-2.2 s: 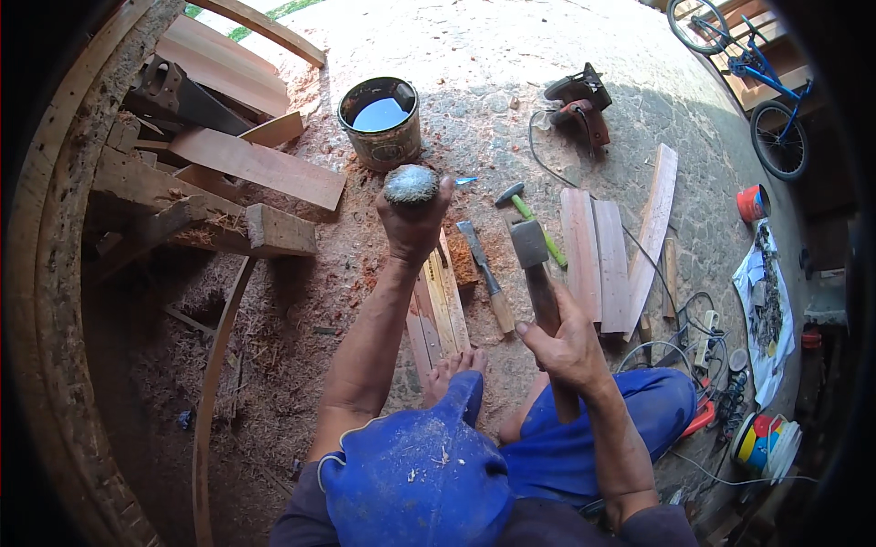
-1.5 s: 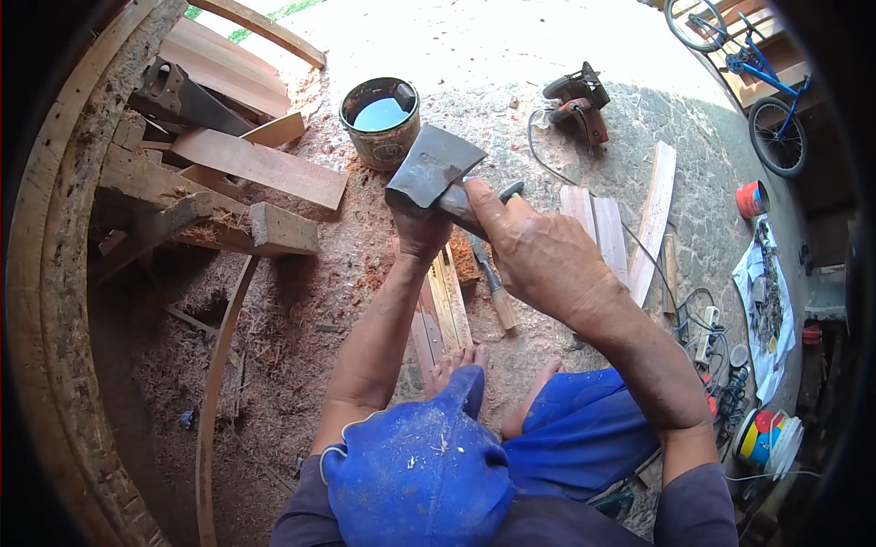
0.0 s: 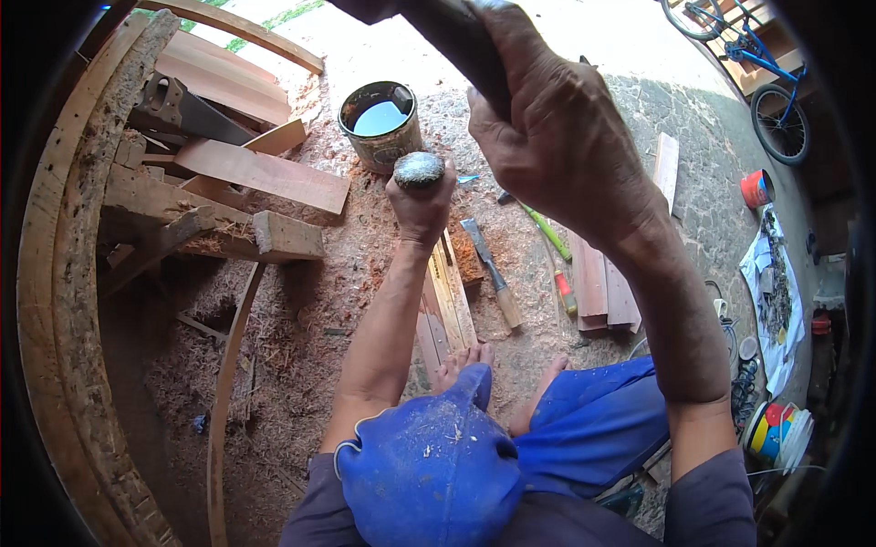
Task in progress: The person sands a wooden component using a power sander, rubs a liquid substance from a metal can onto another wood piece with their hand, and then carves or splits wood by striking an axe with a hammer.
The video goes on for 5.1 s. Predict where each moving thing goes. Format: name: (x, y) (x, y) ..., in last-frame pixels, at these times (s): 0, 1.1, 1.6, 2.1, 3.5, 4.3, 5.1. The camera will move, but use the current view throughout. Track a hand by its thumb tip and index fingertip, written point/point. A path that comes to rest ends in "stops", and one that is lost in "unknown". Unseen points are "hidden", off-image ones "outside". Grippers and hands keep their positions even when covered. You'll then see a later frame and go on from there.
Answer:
hatchet with wooden handle: (458, 41) (459, 75) outside (533, 223) (535, 242) (588, 162) (558, 306)
long chisel with mushroomed handle: (419, 174) (426, 181) (424, 173) (441, 280) (420, 206) (436, 226) (448, 236)
left hand: (451, 166)/(443, 163) (453, 177)/(444, 167) (449, 169)/(443, 168) (481, 276)/(471, 264) (453, 199)/(443, 195) (468, 224)/(458, 222) (477, 213)/(463, 218)
right hand: (493, 123)/(470, 59) (501, 157)/(482, 92) (486, 64)/(478, 3) (531, 246)/(525, 201) (519, 261)/(530, 222) (568, 254)/(596, 148) (538, 332)/(552, 285)

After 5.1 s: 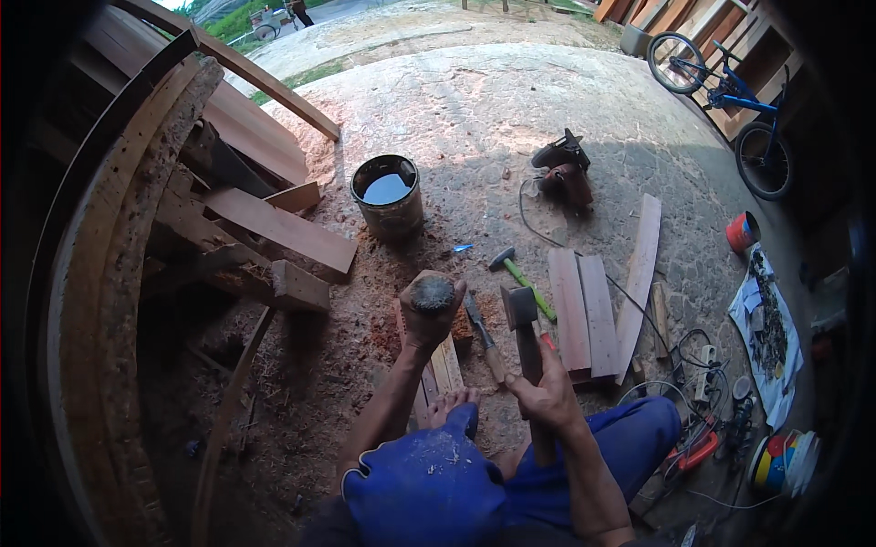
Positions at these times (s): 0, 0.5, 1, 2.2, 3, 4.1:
hatchet with wooden handle: (530, 353) (523, 345) (521, 350) (523, 341) (443, 275) (423, 217)
long chisel with mushroomed handle: (433, 294) (416, 250) (413, 255) (415, 258) hidden (413, 251)
left hand: (458, 274)/(446, 278) (450, 242)/(435, 242) (446, 248)/(432, 250) (448, 252)/(438, 254) (437, 252)/(430, 240) (439, 246)/(425, 235)
right hand: (511, 376)/(525, 336) (504, 368)/(511, 343) (503, 373)/(509, 345) (506, 366)/(517, 324) (480, 303)/(461, 254) (465, 264)/(452, 211)

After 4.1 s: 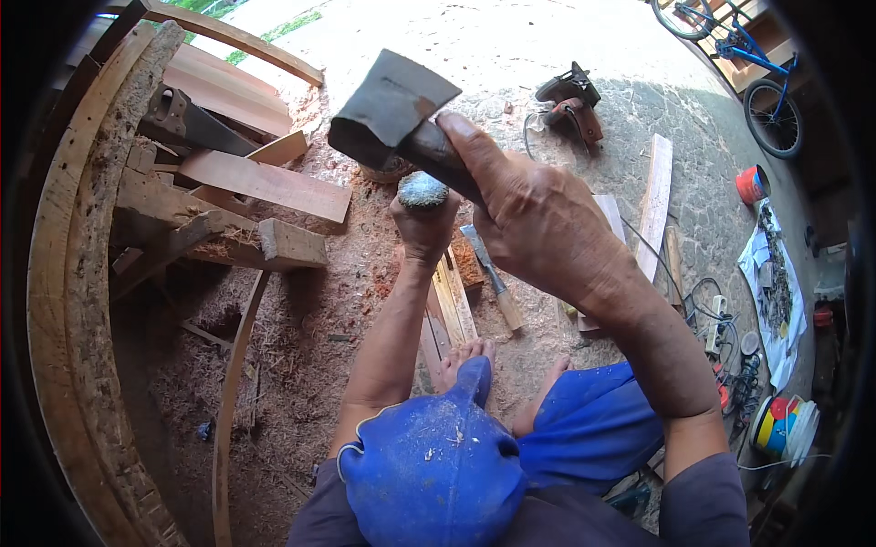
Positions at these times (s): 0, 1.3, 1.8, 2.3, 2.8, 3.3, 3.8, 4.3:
hatchet with wooden handle: (438, 153) (477, 227) (466, 213) (452, 190) (469, 205) (583, 231) (572, 251) (572, 253)
long chisel with mushroomed handle: (423, 193) hidden hidden (428, 211) (422, 192) (417, 176) (426, 193) (364, 216)
left hand: (452, 186)/(435, 175) (471, 211)/(450, 184) (471, 211)/(460, 196) (461, 205)/(452, 190) (464, 195)/(446, 184) (439, 163)/(439, 160) (440, 154)/(439, 163) (370, 159)/(371, 175)
right hand: (490, 206)/(473, 145) (518, 256)/(495, 202) (518, 237)/(489, 185) (504, 224)/(484, 173) (511, 234)/(485, 181) (570, 268)/(572, 208) (567, 283)/(569, 223) (565, 287)/(567, 236)

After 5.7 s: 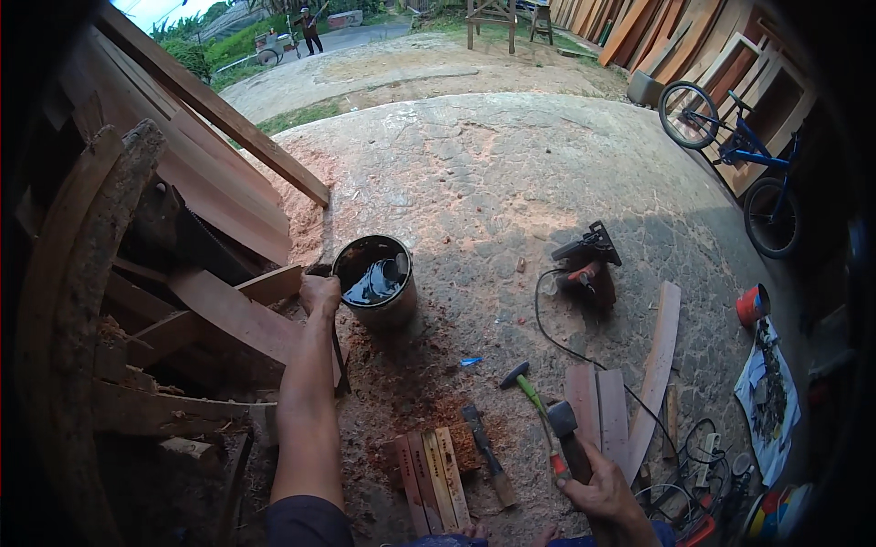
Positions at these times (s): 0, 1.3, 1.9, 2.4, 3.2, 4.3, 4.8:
hatchet with wooden handle: (575, 454) (584, 480) (593, 501) (591, 501) outside (554, 505) (553, 511)
long chisel with mushroomed handle: (331, 321) (386, 400) (431, 427) (425, 433) (446, 440) (429, 401) (433, 419)
left hand: (335, 279)/(315, 278) (427, 388)/(414, 394) (471, 420)/(458, 427) (466, 428)/(456, 437) (479, 440)/(463, 443) (483, 395)/(466, 402) (472, 410)/(460, 418)
right hand: (565, 483)/(575, 436) (570, 515)/(577, 463) (578, 536)/(587, 482) (574, 533)/(584, 481) outside/(679, 535) (529, 532)/(541, 500) (530, 537)/(538, 506)

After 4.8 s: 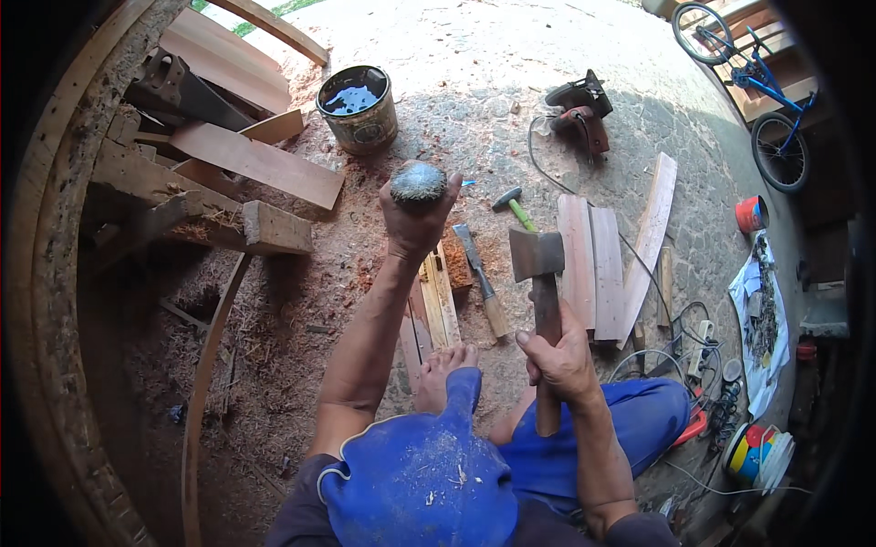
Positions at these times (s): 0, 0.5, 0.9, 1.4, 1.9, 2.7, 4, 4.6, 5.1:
hatchet with wooden handle: (546, 306) (549, 303) (550, 301) (520, 242) (465, 224) (469, 189) (478, 21) outside (483, 120)
long chisel with mushroomed handle: (418, 189) (412, 181) (434, 184) (415, 193) (407, 210) (421, 200) (411, 195) (412, 214) (415, 190)
left hand: (457, 178)/(445, 188) (447, 175)/(437, 184) (464, 181)/(452, 189) (451, 188)/(442, 192) (456, 201)/(445, 183) (458, 183)/(449, 176) (450, 181)/(439, 181) (448, 198)/(439, 200) (450, 185)/(436, 178)
right hand: (523, 335)/(530, 303) (525, 334)/(533, 304) (528, 334)/(535, 296) (525, 283)/(538, 213) (508, 265)/(491, 201) (517, 244)/(502, 157) (530, 168)/(527, 27) (517, 175)/(553, 19) (535, 213)/(556, 76)

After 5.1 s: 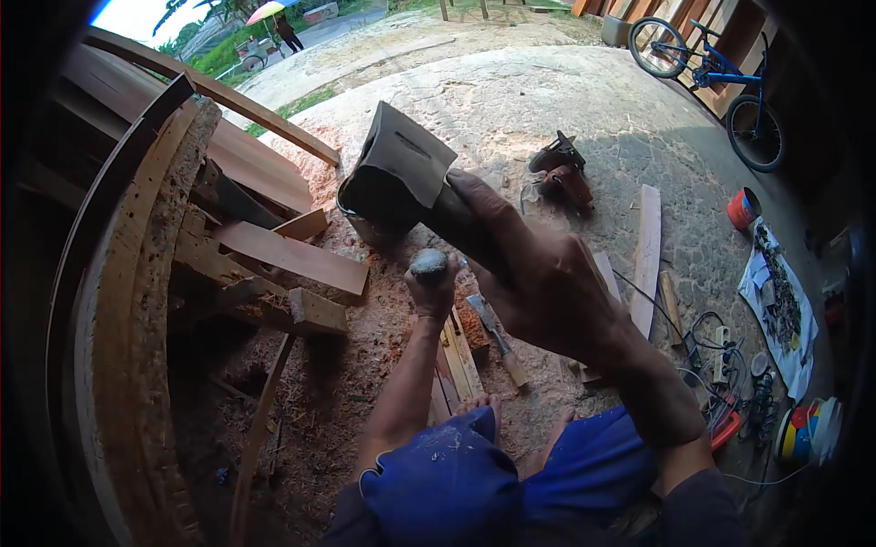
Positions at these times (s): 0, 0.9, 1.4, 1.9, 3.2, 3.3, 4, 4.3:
hatchet with wooden handle: (445, 216) (490, 318) (513, 311) (575, 286) (588, 294) stops
long chisel with mushroomed handle: (430, 267) (468, 345) (450, 290) (440, 260) (440, 266) (440, 269) (428, 264) (433, 262)
left hand: (456, 259)/(445, 255) (464, 301)/(461, 287) (470, 273)/(461, 275) (447, 227)/(446, 237) (469, 253)/(457, 256) (468, 253)/(455, 257) (459, 252)/(449, 259) (460, 252)/(452, 261)
right hand: (494, 266)/(478, 179) (526, 347)/(494, 295) (535, 345)/(521, 293) (556, 328)/(572, 279) (570, 329)/(580, 285) stops

